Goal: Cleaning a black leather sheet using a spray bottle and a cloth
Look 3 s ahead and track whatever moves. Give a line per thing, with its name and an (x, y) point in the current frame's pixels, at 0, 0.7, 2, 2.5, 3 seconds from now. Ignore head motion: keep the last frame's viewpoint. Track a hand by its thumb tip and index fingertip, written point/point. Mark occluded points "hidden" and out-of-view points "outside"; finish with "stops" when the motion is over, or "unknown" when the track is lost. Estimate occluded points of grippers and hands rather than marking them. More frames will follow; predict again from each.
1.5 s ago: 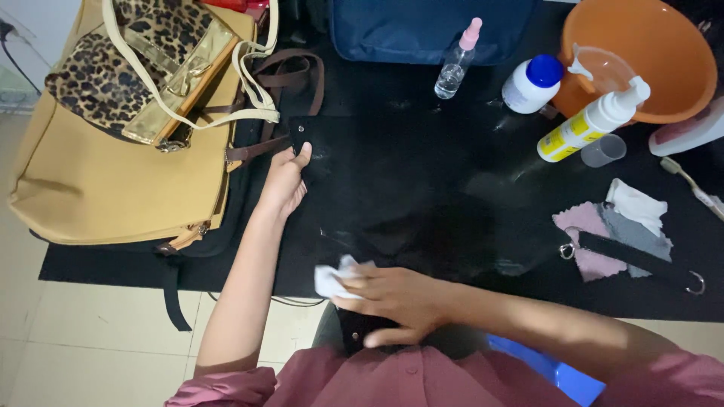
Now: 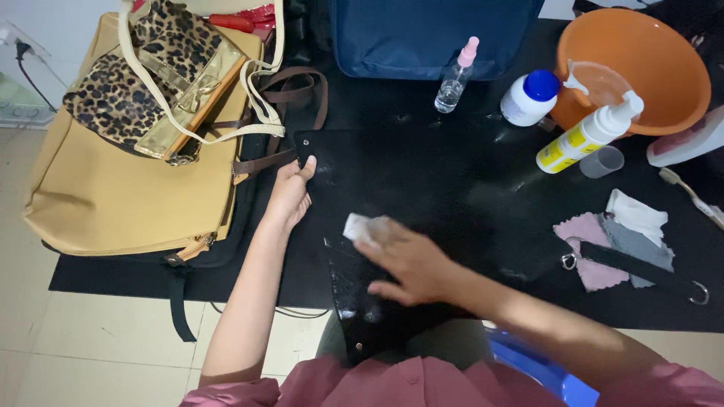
white wiping cloth: (364, 230) (410, 204) (451, 116) (353, 136) (476, 121)
right hand: (371, 290)/(355, 244) (417, 247)/(400, 214) (401, 147)/(434, 117) (328, 176)/(327, 136) (438, 150)/(456, 123)

